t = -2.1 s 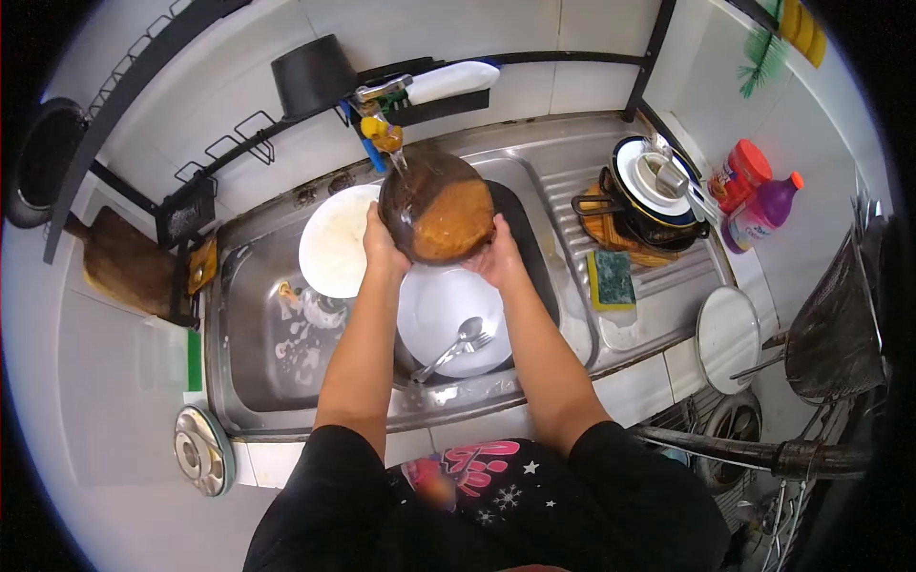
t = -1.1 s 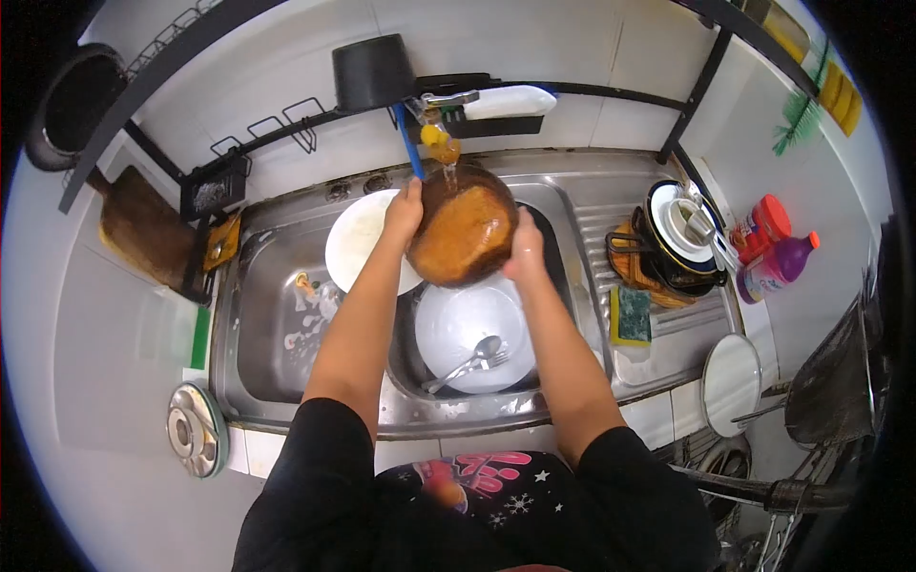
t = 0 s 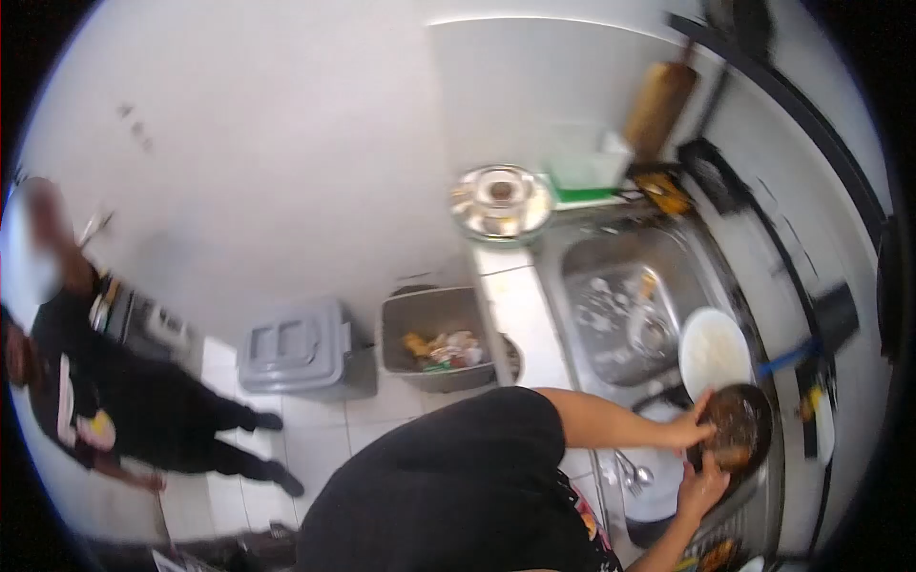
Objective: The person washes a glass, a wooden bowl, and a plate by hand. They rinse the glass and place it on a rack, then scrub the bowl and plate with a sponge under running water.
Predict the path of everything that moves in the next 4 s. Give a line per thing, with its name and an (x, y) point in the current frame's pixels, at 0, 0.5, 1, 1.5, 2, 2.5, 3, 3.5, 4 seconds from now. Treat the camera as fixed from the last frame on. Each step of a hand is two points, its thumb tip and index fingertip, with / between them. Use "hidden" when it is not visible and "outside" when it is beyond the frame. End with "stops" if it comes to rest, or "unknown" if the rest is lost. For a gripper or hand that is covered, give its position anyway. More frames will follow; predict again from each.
brown wooden bowl: (733, 432) (731, 425) (723, 467) (733, 467) (740, 437) (732, 450) (732, 444) (745, 421) (749, 428)
left hand: (710, 428)/(713, 381) (699, 446)/(709, 384) (705, 462)/(714, 411) (710, 457)/(737, 404) (723, 434)/(733, 391) (722, 444)/(730, 411) (722, 440)/(732, 397) (749, 411)/(753, 371) (767, 448)/(790, 399)
right hand: (688, 472)/(707, 452) (737, 442)/(739, 442) (728, 424)/(728, 421) (706, 453)/(698, 462) (730, 447)/(743, 429) (726, 437)/(737, 423) (734, 428)/(746, 419) (735, 455)/(757, 447) (728, 437)/(728, 428)

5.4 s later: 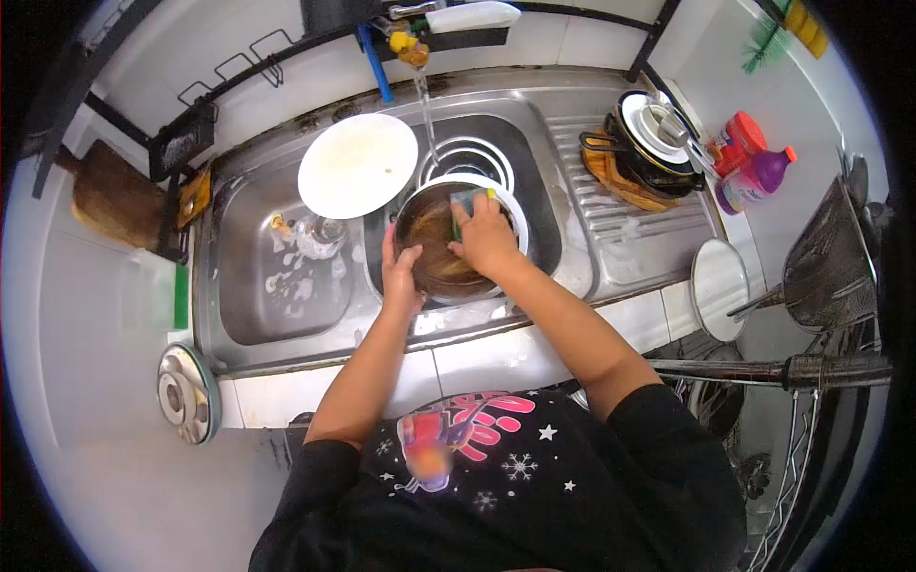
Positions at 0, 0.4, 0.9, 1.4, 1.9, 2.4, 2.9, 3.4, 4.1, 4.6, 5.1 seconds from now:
brown wooden bowl: (452, 240) (450, 239) (451, 232) (470, 228) (467, 248) (448, 236) (420, 232) (421, 234) (440, 229) (439, 228) (430, 236)
green and yellow sponge: (469, 209) (424, 223) (417, 258) (507, 212) (450, 231) (406, 245) (381, 268) (466, 234) (420, 196) (408, 203) (409, 218)
left hand: (417, 248)/(399, 221) (415, 256)/(395, 220) (408, 239)/(403, 221) (427, 222)/(430, 208) (424, 243)/(414, 212) (399, 247)/(384, 217) (380, 246)/(357, 218) (393, 251)/(373, 211) (403, 248)/(383, 218) (399, 248)/(381, 216) (386, 259)/(369, 224)
right hand: (459, 242)/(460, 202) (428, 237)/(433, 205) (408, 260)/(402, 236) (463, 222)/(470, 213) (451, 236)/(455, 220) (419, 243)/(417, 235) (394, 272)/(381, 252) (476, 254)/(473, 248) (437, 199)/(427, 191) (425, 199)/(423, 199) (428, 221)/(417, 217)

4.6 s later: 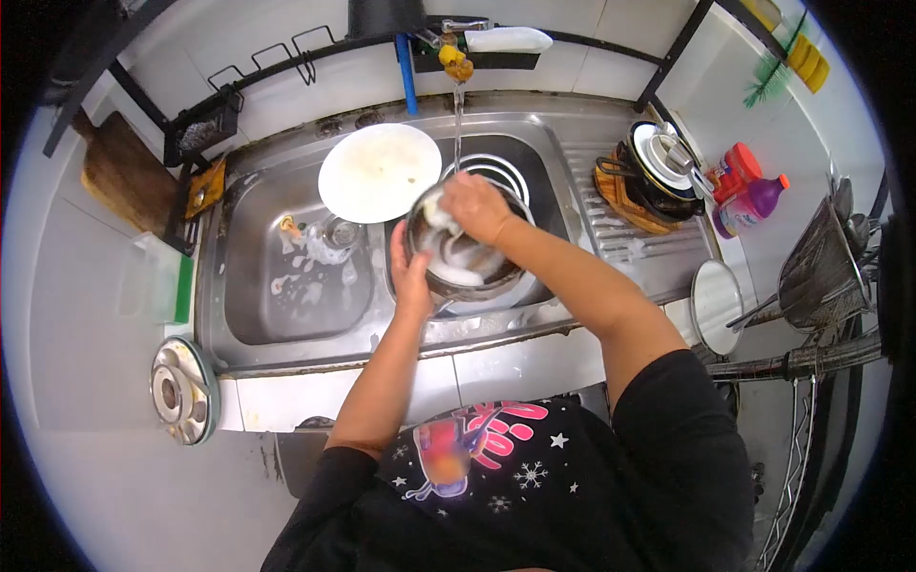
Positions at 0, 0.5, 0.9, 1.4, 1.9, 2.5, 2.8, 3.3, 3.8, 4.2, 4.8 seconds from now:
brown wooden bowl: (467, 237) (458, 243) (475, 248) (490, 248) (459, 214) (480, 234) (464, 229) (466, 198) (463, 214) (467, 202) (462, 195)
green and yellow sponge: (441, 210) (439, 225) (444, 238) (450, 242) (544, 182) (478, 187) (459, 182) (518, 155) (470, 171) (540, 185) (428, 209)
left hand: (428, 254)/(409, 222) (416, 262)/(397, 228) (435, 260)/(418, 223) (424, 202)/(443, 209) (373, 209)/(415, 195) (468, 219)/(470, 219) (441, 197)/(455, 189) (389, 200)/(422, 188) (392, 211)/(423, 198) (392, 204)/(422, 187) (416, 211)/(402, 190)
right hand: (454, 208)/(452, 209) (454, 230)/(443, 226) (460, 238)/(441, 229) (444, 264)/(439, 235) (527, 170)/(511, 165) (486, 204)/(479, 176) (467, 210)/(460, 182) (519, 169)/(521, 143) (478, 204)/(473, 172) (543, 180)/(525, 168) (433, 239)/(432, 224)

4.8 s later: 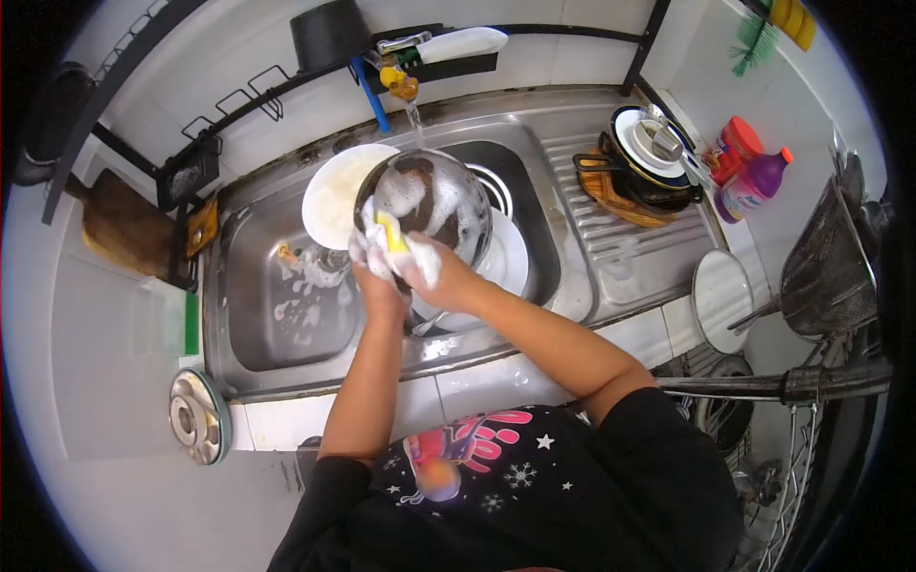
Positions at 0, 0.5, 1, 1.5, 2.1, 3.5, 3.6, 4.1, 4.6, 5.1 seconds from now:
brown wooden bowl: (425, 217) (437, 234) (414, 210) (451, 172) (453, 157) (426, 190) (423, 188) (418, 164) (440, 169) (452, 176)
green and yellow sponge: (389, 237) (400, 270) (509, 140) (549, 146) stops
left hand: (378, 241)/(367, 219) (379, 240)/(364, 216) (366, 212)/(352, 198) (413, 185)/(415, 176) (382, 115)/(414, 122) (415, 137)/(401, 134) (399, 139)/(391, 143) (376, 116)/(383, 137) (372, 139)/(393, 145) (407, 154)/(411, 132)
right hand: (397, 267)/(399, 250) (416, 303)/(410, 278) (521, 162)/(520, 135) (485, 175)/(505, 141) (529, 144)/(495, 149) (474, 183)/(448, 174) (475, 182)/(448, 174) (478, 174)/(451, 178) (506, 157)/(469, 163) (500, 165)/(502, 157)

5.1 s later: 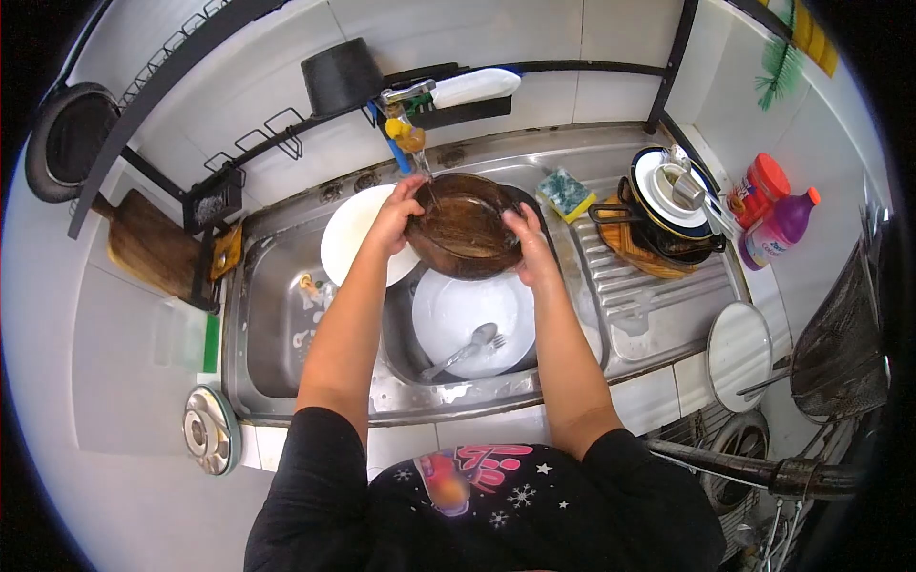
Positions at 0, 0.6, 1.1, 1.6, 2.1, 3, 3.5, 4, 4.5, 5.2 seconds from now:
brown wooden bowl: (464, 226) (473, 214) (462, 226) (461, 231) (460, 232) (482, 219) (469, 228) (493, 211) (479, 229) (464, 234)
left hand: (419, 203)/(425, 179) (439, 205)/(409, 201) (475, 232)/(456, 178) (467, 241)/(448, 188) (467, 241)/(446, 190) (446, 224)/(446, 187) (503, 258)/(514, 226) (449, 231)/(425, 218) (462, 256)/(433, 213) (453, 256)/(420, 240)
right hand: (512, 216)/(517, 206) (511, 223)/(524, 186) (503, 233)/(517, 200) (499, 237)/(512, 202) (497, 238)/(508, 201) (520, 227)/(536, 197) (515, 232)/(529, 205) (540, 226)/(554, 198) (519, 238)/(502, 223) (502, 241)/(507, 227)

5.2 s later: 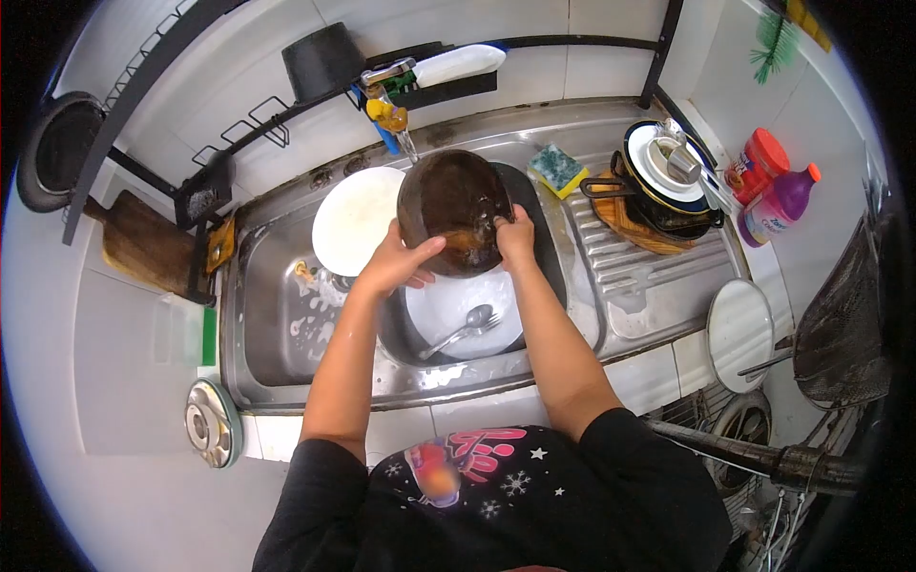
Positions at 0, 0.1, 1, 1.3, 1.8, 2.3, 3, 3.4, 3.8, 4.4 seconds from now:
brown wooden bowl: (454, 213) (453, 223) (417, 227) (410, 216) (415, 220) (418, 218) (400, 197) (429, 201) (460, 205) (464, 226)
left hand: (440, 235)/(408, 220) (415, 227)/(412, 222) (390, 217)/(369, 206) (383, 211)/(359, 198) (391, 214)/(370, 203) (395, 212)/(370, 197) (377, 210)/(348, 184) (381, 223)/(383, 203) (430, 234)/(435, 230) (436, 242)/(416, 178)
right hand: (494, 219)/(498, 205) (496, 220)/(501, 203) (431, 217)/(427, 211) (436, 215)/(439, 206) (435, 215)/(430, 195) (439, 222)/(442, 204) (444, 266)/(429, 252) (489, 184)/(495, 171) (486, 196)/(501, 155) (508, 232)/(505, 212)

